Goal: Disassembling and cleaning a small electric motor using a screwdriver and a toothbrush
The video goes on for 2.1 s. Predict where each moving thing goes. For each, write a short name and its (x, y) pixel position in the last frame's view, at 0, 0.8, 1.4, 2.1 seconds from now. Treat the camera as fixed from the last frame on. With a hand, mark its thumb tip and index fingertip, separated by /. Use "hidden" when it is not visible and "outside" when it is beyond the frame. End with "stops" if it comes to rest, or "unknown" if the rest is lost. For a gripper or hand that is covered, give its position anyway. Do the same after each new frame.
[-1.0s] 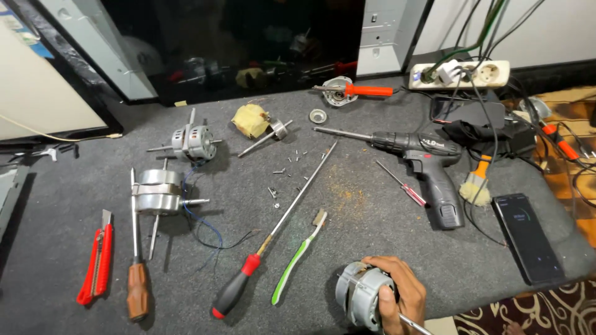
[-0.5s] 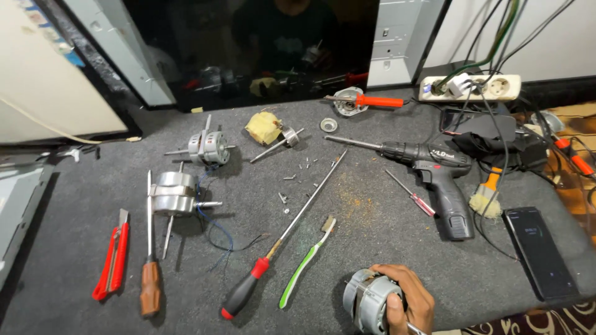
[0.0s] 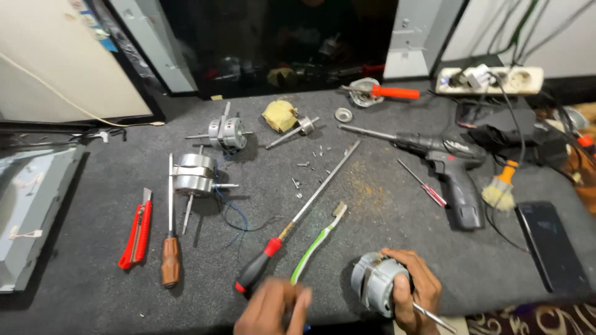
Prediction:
silver electric motor with shaft: (381, 283) (378, 252) (371, 259) (381, 262)
green and white toothbrush: (316, 245) (338, 298) (334, 286) (346, 298)
left hand: (308, 298)/(300, 305) (322, 316)/(318, 328) (323, 311)/(322, 330) outside
right hand: (400, 280)/(384, 257) (406, 229)/(381, 226) (389, 247)/(369, 232) (395, 247)/(370, 236)

